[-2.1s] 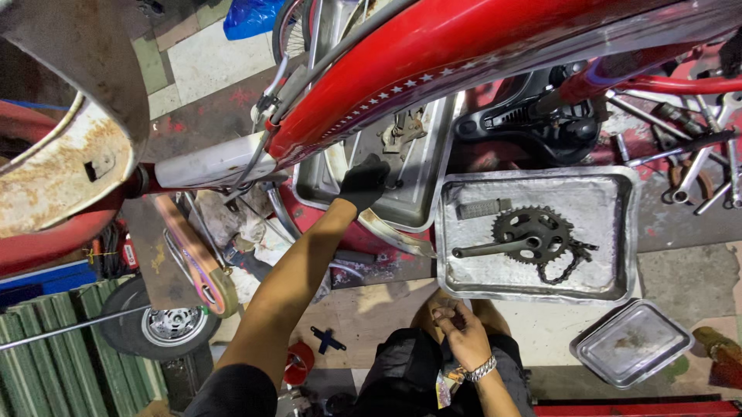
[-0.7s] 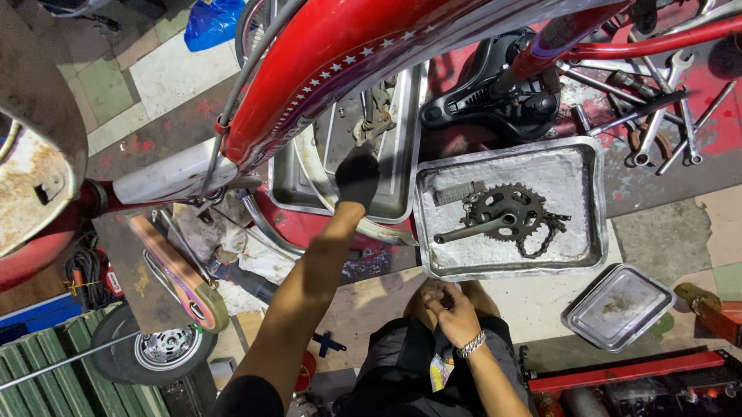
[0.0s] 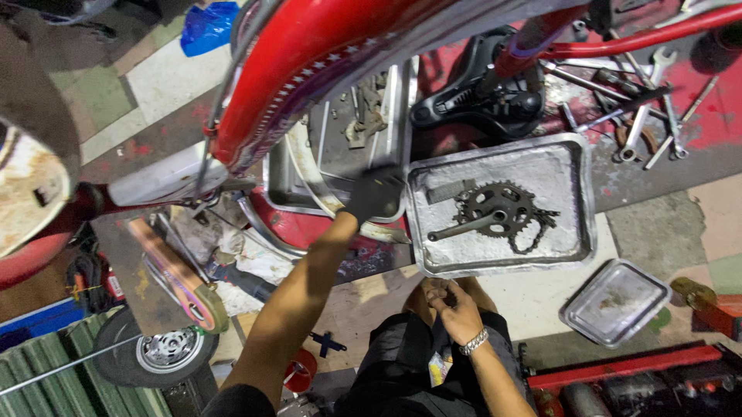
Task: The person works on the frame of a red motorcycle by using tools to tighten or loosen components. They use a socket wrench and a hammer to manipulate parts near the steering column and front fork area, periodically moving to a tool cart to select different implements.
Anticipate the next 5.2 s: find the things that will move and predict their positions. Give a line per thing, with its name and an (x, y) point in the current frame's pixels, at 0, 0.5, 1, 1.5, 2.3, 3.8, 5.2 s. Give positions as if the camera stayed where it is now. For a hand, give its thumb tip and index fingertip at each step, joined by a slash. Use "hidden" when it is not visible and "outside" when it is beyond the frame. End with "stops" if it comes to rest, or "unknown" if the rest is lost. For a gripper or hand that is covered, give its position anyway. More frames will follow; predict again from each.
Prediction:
left hand: (397, 179)/(393, 173) (338, 128)/(326, 115) (346, 141)/(343, 132) (360, 144)/(354, 147) (326, 122)/(321, 112) (372, 185)/(368, 187) (369, 120)/(366, 100)

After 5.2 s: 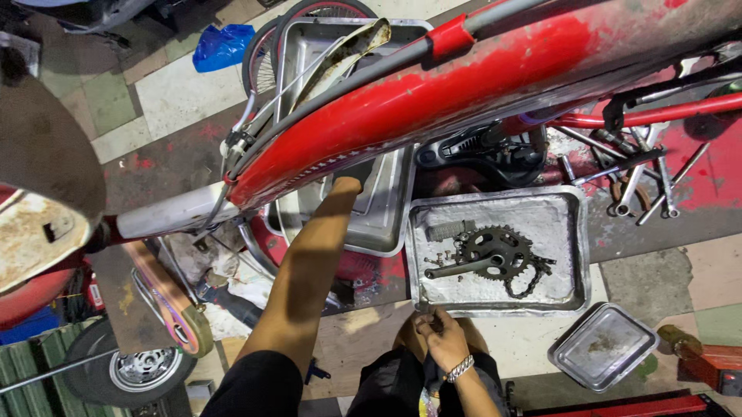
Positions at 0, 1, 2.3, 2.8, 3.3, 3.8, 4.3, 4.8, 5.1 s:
left hand: (377, 147)/(376, 127) (375, 134)/(370, 122) (335, 150)/(326, 138) (428, 279)/(432, 264) (379, 167)/(375, 162) (338, 124)/(330, 111) (372, 153)/(370, 137) (374, 120)/(369, 103) (376, 115)/(372, 99)
right hand: (422, 324)/(425, 318) (417, 317)/(421, 311) (407, 319)/(412, 311) (402, 330)/(408, 326) (406, 336)/(410, 328) (406, 332)/(408, 324) (393, 325)/(395, 313) (398, 326)/(402, 315) (397, 329)/(400, 317)

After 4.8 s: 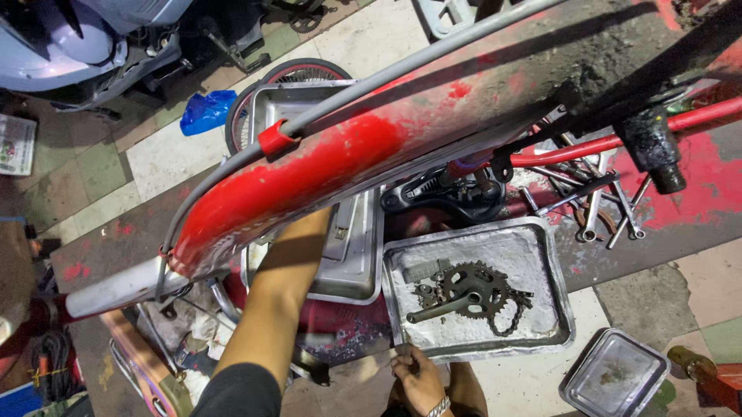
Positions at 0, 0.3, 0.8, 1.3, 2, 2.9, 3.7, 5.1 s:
left hand: (345, 168)/(338, 153) (347, 163)/(341, 149) (349, 162)/(342, 147) (341, 178)/(334, 162) (355, 176)/(347, 157) (309, 237)/(298, 237) (301, 236)/(289, 237) (431, 322)/(431, 311)
right hand: (397, 366)/(400, 353) (398, 368)/(400, 355) (391, 375)/(391, 360) (405, 364)/(406, 355) (413, 370)/(411, 361) (420, 374)/(423, 372) (414, 370)/(416, 358) outside/(473, 403)

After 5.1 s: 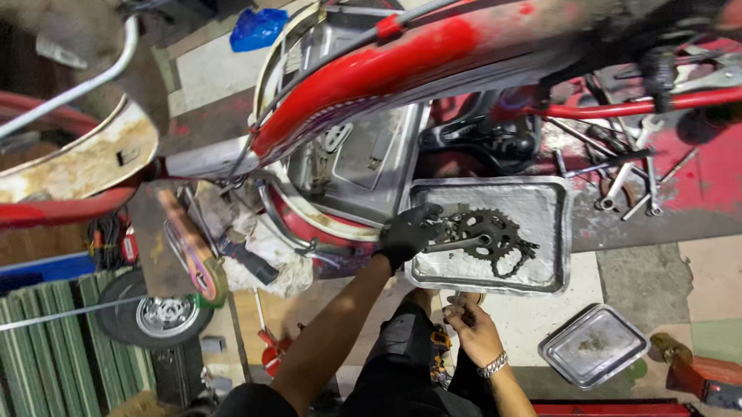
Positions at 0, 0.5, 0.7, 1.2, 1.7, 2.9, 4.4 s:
curved white fender: (284, 191) (284, 191) (284, 191) (284, 191) (284, 191) (234, 173) (312, 145)
left hand: (435, 221)/(438, 214) (385, 192)/(378, 185) (404, 195)/(400, 188) (475, 250)/(478, 238) (356, 241)/(351, 242) (288, 239)/(290, 241) (307, 248)/(311, 246)
right hand: (448, 314)/(450, 301) (450, 322)/(451, 308) (448, 323)/(448, 309) (447, 330)/(445, 313) (450, 349)/(447, 335) (301, 218)/(308, 210) (318, 210)/(327, 196)

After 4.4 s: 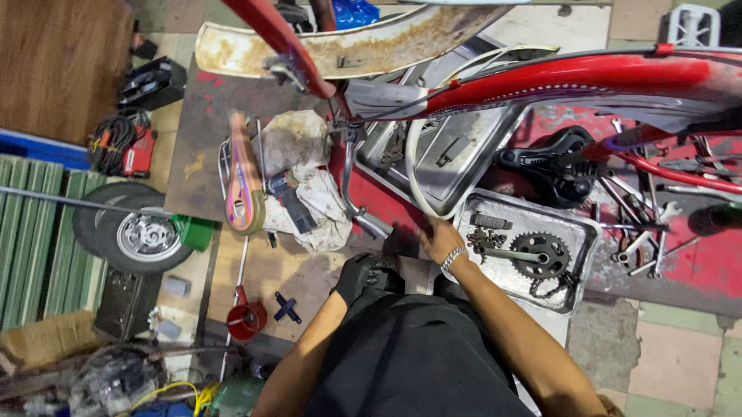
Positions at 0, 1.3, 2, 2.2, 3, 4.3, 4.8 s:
curved white fender: (412, 156) (415, 127) (415, 127) (415, 127) hidden hidden hidden
left hand: (374, 258)/(377, 257) (472, 211)/(477, 211) (518, 274)/(523, 272) (528, 272)/(531, 275) outside outside outside
right hand: (417, 230)/(426, 217) (496, 284)/(514, 270) (520, 316)/(523, 308) (525, 313)/(530, 304) (453, 395)/(453, 399) outside outside

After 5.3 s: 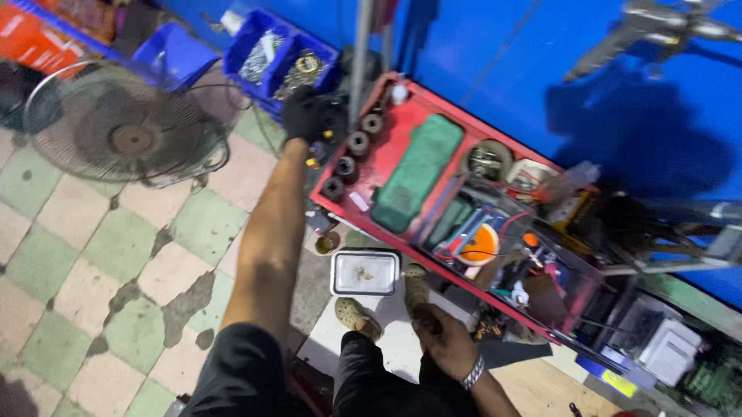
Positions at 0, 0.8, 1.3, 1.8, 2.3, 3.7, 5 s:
dark impact socket: (330, 125) (410, 348) hidden hidden hidden hidden outside
black L-shaped wrench: hidden hidden hidden hidden hidden (603, 297) (227, 414)
long silver T-handle wrench: hidden hidden (471, 257) (477, 220) (490, 225) hidden hidden
left hand: (323, 100)/(315, 89) (432, 352)/(426, 349) (608, 281)/(597, 262) (586, 255)/(586, 252) (612, 260)/(604, 236) (593, 306)/(618, 287) outside
right hand: (415, 325)/(415, 311) (580, 292)/(586, 285) (593, 310)/(591, 304) (585, 338)/(584, 331) (579, 332)/(576, 325) (661, 266)/(668, 239) outside

